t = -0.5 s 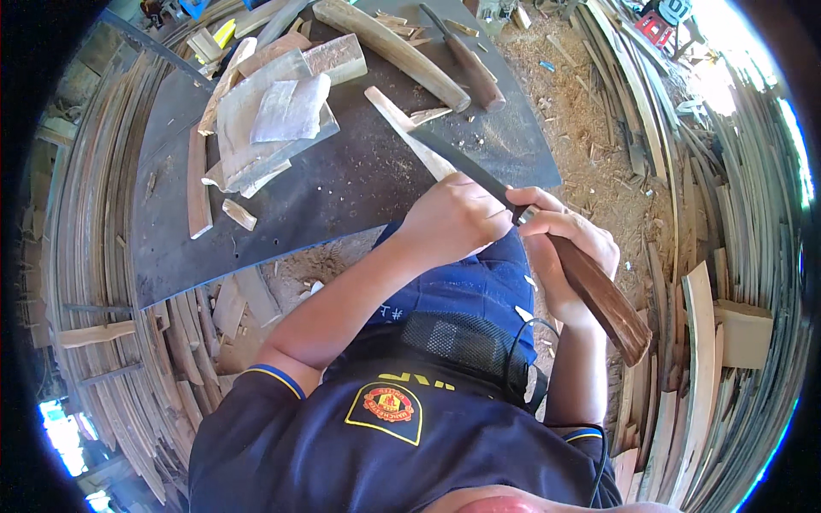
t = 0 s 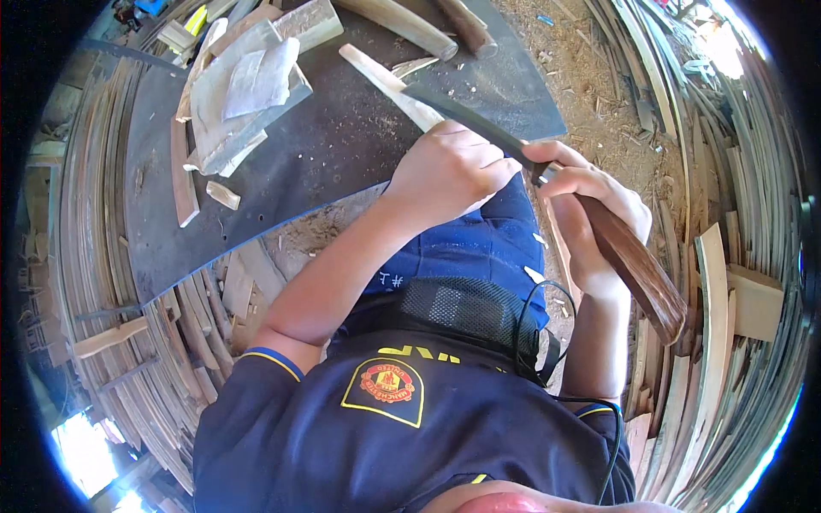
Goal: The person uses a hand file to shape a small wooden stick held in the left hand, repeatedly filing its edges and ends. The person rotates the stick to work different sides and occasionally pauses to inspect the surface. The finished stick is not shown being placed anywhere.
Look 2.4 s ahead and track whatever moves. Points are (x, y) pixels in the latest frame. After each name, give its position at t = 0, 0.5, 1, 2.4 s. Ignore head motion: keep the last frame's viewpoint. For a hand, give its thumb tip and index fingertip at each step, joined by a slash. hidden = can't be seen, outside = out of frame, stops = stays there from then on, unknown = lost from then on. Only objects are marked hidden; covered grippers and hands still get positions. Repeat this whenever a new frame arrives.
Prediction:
knife-like filing tool with brown wooden handle: (554, 180) (534, 180) (526, 168) (461, 107)
left hand: (496, 179)/(494, 175) (487, 182)/(475, 182) (477, 177)/(481, 151) (499, 169)/(500, 157)
right hand: (543, 184)/(535, 176) (525, 186)/(517, 185) (516, 164)/(511, 162) (463, 117)/(452, 104)

